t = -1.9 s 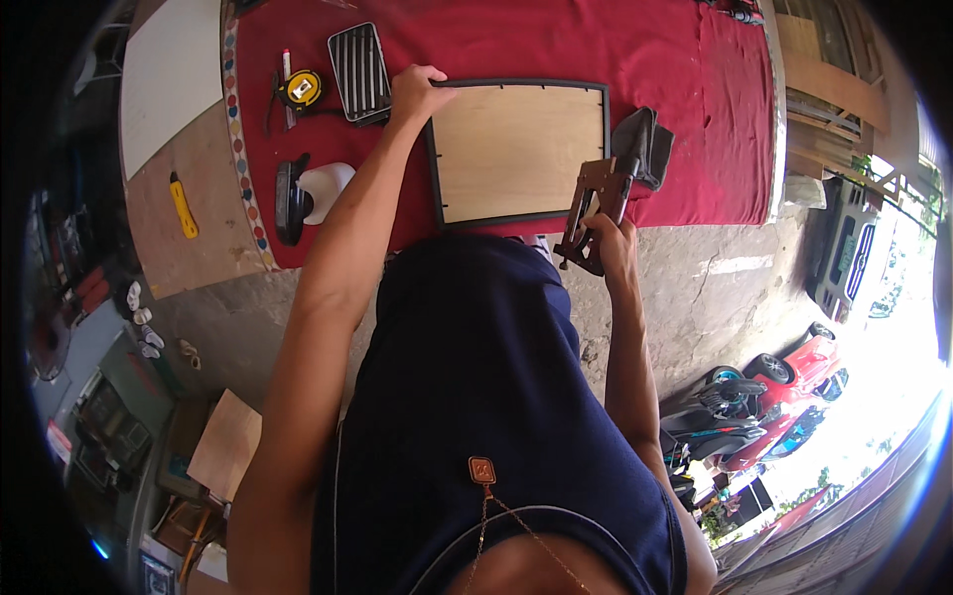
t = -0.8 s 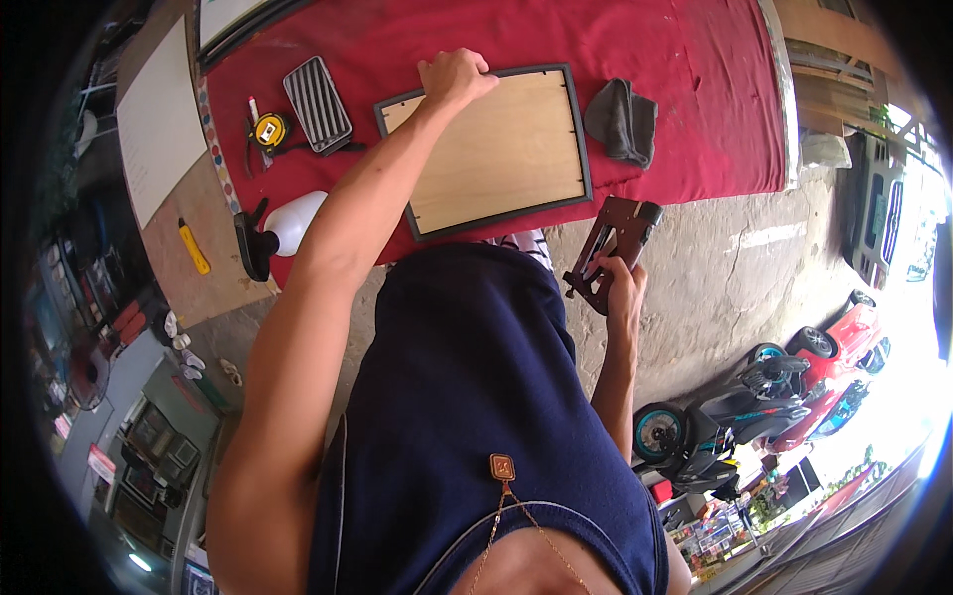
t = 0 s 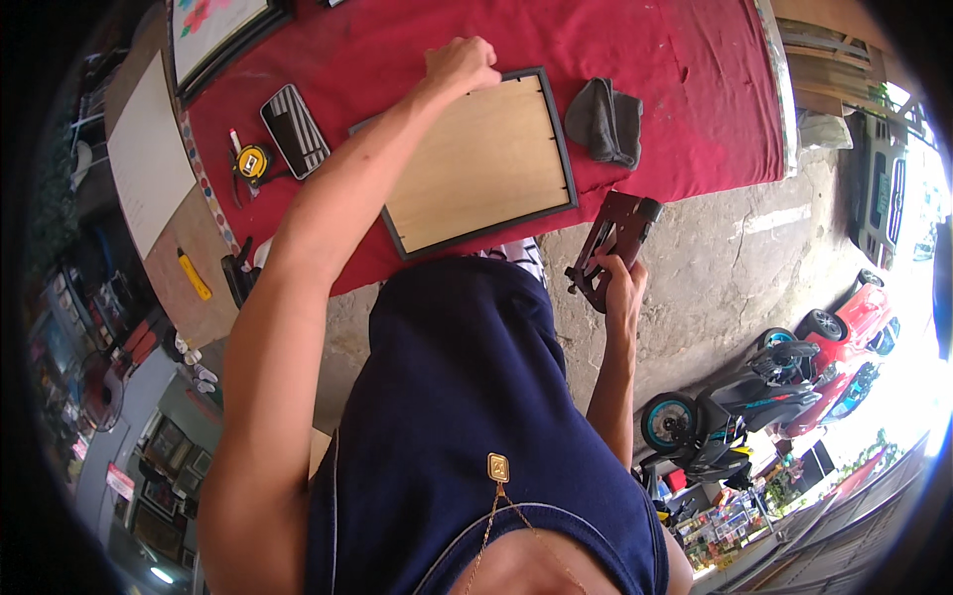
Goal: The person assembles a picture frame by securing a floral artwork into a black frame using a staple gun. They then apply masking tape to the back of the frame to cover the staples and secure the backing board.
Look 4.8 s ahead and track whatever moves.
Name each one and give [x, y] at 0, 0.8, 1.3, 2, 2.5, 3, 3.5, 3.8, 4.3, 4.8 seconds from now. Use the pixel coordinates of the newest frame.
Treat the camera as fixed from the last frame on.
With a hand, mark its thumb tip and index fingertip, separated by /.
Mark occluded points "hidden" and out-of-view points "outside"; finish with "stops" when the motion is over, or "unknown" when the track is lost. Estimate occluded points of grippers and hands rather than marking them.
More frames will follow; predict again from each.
black picture frame with pink flower artwork: [469, 164] [460, 163] [472, 154] [456, 151] [451, 152] [450, 163] [452, 156] [454, 156] [451, 161] [456, 167]
dark red staple gun: [615, 247] [634, 171] [565, 237] [562, 247] [518, 262] [509, 265] [507, 264] [513, 255] [476, 258] [460, 288]
left hand: [490, 84]/[482, 67] [505, 87]/[479, 78] [553, 196]/[557, 201] [551, 186]/[552, 191] [551, 181]/[548, 189] [519, 188]/[520, 199] [523, 187]/[523, 195] [524, 187]/[523, 196] [505, 190]/[518, 200] [475, 198]/[475, 207]
right hand: [606, 257]/[601, 255] [674, 200]/[647, 171] [603, 151]/[562, 152] [577, 153]/[553, 146] [534, 160]/[503, 160] [519, 160]/[497, 165] [524, 169]/[502, 166] [526, 160]/[504, 155] [494, 157]/[462, 164] [468, 191]/[453, 186]

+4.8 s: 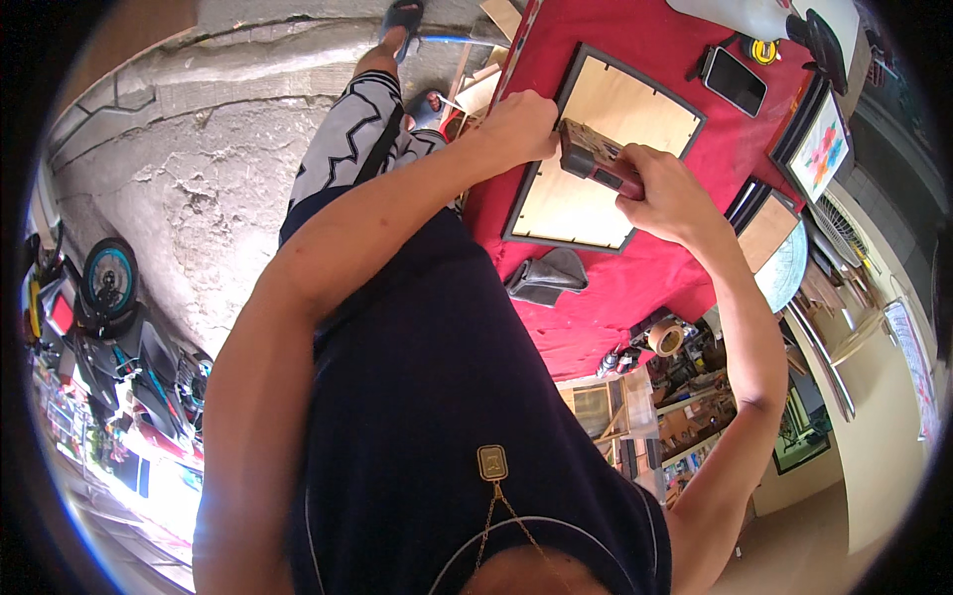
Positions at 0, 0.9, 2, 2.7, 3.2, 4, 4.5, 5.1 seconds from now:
black picture frame with pink flower artwork: [603, 152] [604, 157] [596, 154] [596, 159] [677, 258] [709, 376] [723, 402] [754, 356]
dark red staple gun: [599, 159] [630, 112] [603, 319] [550, 350] stops
left hand: [553, 138]/[535, 125] [560, 128]/[541, 119] [572, 65]/[541, 66] [608, 88]/[632, 35] [808, 150]/[786, 162] [864, 333]/[830, 300] [831, 416]/[846, 361] [880, 299]/[868, 274]
right hand: [627, 195]/[628, 173] [659, 160]/[653, 130] [577, 314]/[596, 323] [565, 232]/[554, 236] [575, 401]/[619, 370] [615, 460]/[639, 432] [642, 461]/[656, 434] [647, 489]/[674, 460]

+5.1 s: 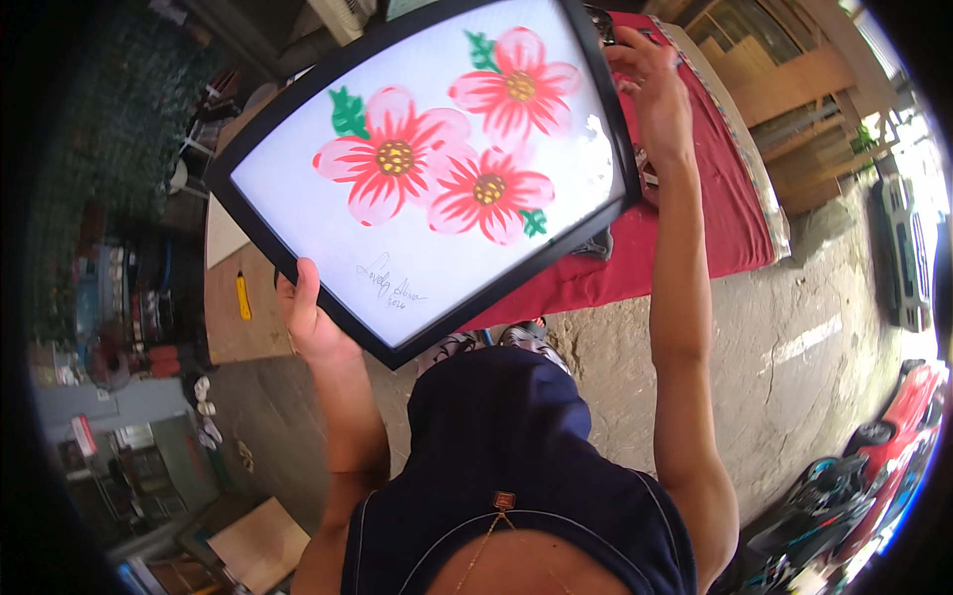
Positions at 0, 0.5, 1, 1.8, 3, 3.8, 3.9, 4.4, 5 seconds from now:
black picture frame with pink flower artwork: [429, 164] [446, 145] [551, 291] outside outside [587, 553] [571, 546] [497, 577] [543, 547]
left hand: [299, 269]/[303, 230] [295, 277]/[320, 205] [392, 340]/[430, 311] outside outside [487, 568]/[503, 539] [490, 563]/[503, 535] [473, 575]/[482, 567] [521, 542]/[524, 538]
right hand: [667, 52]/[615, 38] [566, 246]/[517, 200] [689, 399]/[647, 339] [398, 508]/[395, 508] [426, 511]/[423, 509] [427, 523]/[427, 519] [431, 534]/[434, 531] [457, 571]/[490, 579] [543, 537]/[578, 557]

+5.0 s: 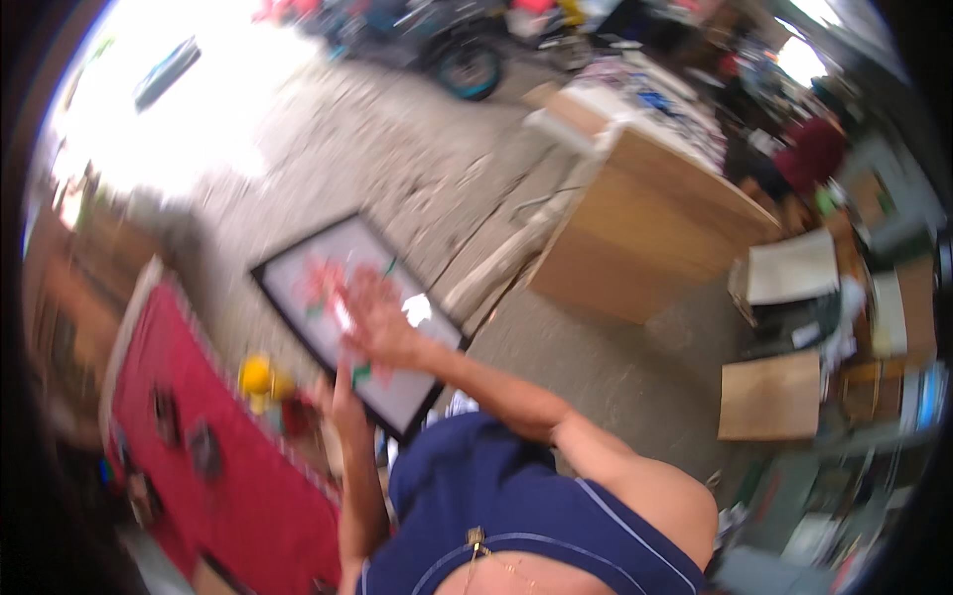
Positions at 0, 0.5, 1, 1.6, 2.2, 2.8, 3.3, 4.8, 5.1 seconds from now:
black picture frame with pink flower artwork: [360, 321] [258, 353] [229, 381] [249, 525] [271, 514] stops
left hand: [341, 361]/[346, 357] [235, 397]/[244, 397] [227, 437]/[235, 431] [274, 531]/[256, 533] [305, 541]/[317, 546] [315, 592]/outside [318, 587]/outside stops
right hand: [342, 337]/[341, 283] [288, 363]/[273, 337] [282, 468]/[258, 453] [299, 320]/[304, 317] [283, 364]/[286, 359] [350, 364]/[359, 359] [307, 371]/[319, 366] [288, 354]/[300, 349] [286, 353]/[298, 348]

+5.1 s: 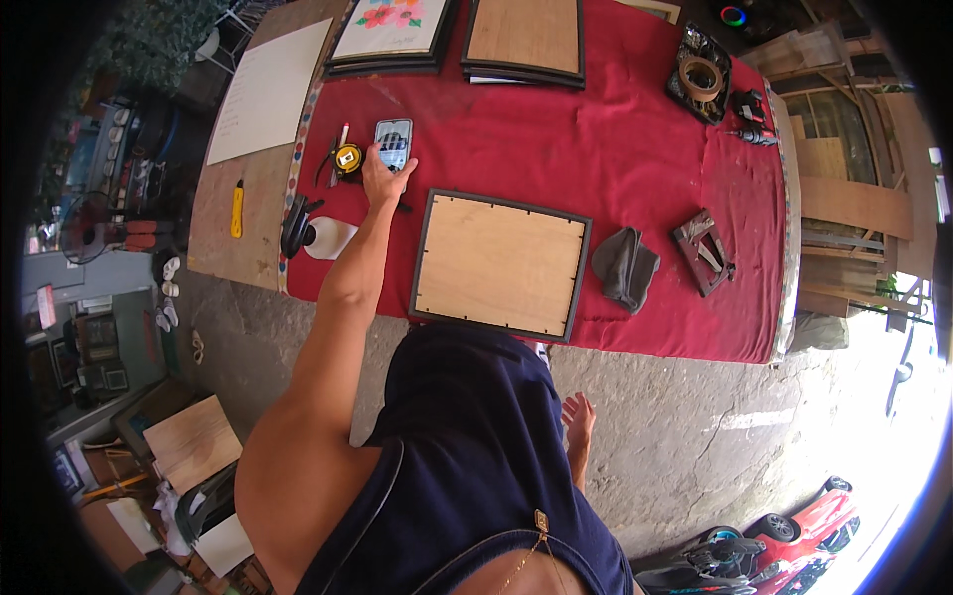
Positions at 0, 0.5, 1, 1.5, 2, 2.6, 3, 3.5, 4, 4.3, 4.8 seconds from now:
left hand: [415, 162]/[379, 144] [415, 162]/[376, 143] [410, 159]/[369, 135] [411, 148]/[370, 126] [410, 144]/[368, 114] [426, 309]/[420, 284] [299, 251]/[301, 263] [313, 242]/[309, 239] [332, 374]/[313, 374] [380, 438]/[358, 437] [388, 369]/[373, 356]
right hand: [581, 394]/[575, 394] [582, 392]/[576, 392] [580, 395]/[574, 396] [577, 397]/[571, 396] [564, 402]/[559, 401] [574, 316]/[590, 314] [586, 354]/[591, 352] [573, 368]/[577, 372] [675, 128]/[693, 107] [684, 108]/[695, 92] [689, 112]/[694, 106]

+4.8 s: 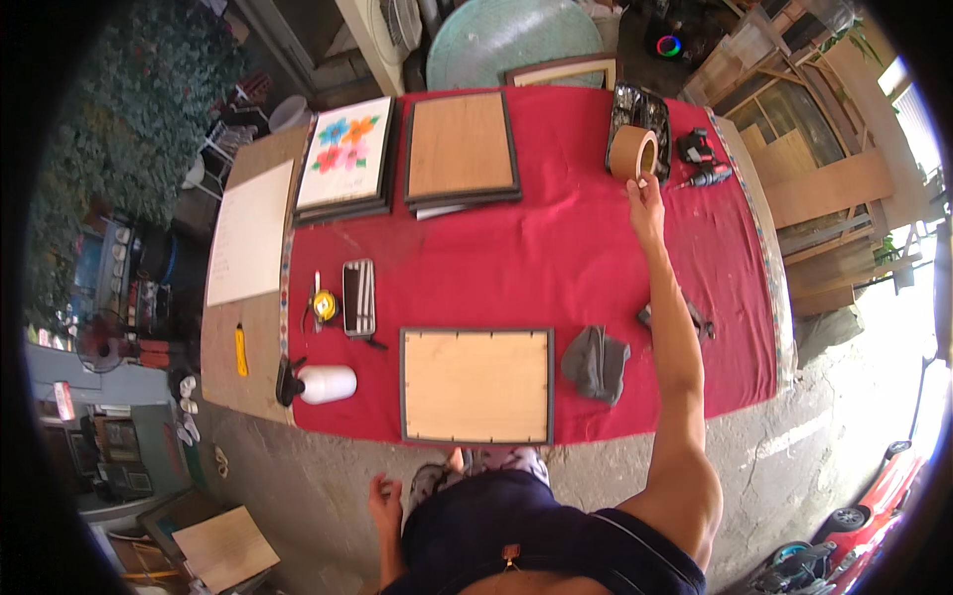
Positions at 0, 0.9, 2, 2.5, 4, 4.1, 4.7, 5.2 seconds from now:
roll of brown tape: [633, 153] [425, 570] outside outside outside outside outside outside
left hand: [397, 483]/[382, 473] [445, 536]/[438, 516] outside [467, 584]/[476, 593] outside outside outside outside
right hand: [629, 185]/[634, 176] [469, 534]/[470, 516] outside [463, 587]/[458, 582] outside outside outside outside

